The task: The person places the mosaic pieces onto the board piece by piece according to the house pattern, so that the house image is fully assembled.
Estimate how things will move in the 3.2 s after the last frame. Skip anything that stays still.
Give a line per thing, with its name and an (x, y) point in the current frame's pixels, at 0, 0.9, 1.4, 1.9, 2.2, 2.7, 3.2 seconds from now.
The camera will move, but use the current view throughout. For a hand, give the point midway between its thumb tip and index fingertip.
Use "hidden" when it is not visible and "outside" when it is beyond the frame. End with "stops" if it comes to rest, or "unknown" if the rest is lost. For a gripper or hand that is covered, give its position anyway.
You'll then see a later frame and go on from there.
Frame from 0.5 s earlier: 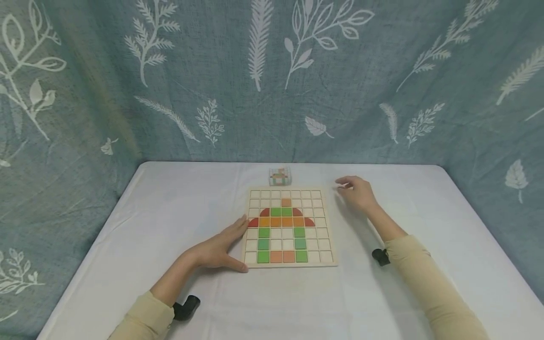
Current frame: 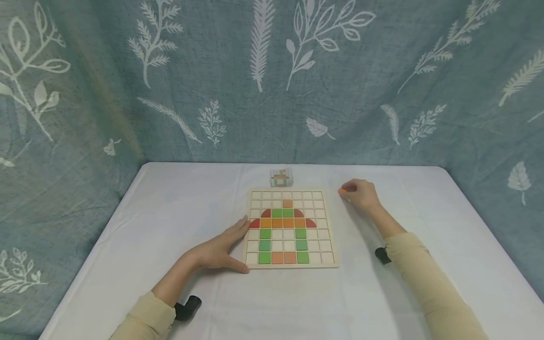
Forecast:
round orange mosaic piece: (342, 192) (292, 196) (286, 196) stops
round orange mosaic piece: hidden (355, 182) (355, 182) (355, 182) (355, 182) (354, 181) (319, 181)
right hand: (329, 189) (283, 191) (275, 194) (305, 181) (334, 178) (342, 180) (312, 181)

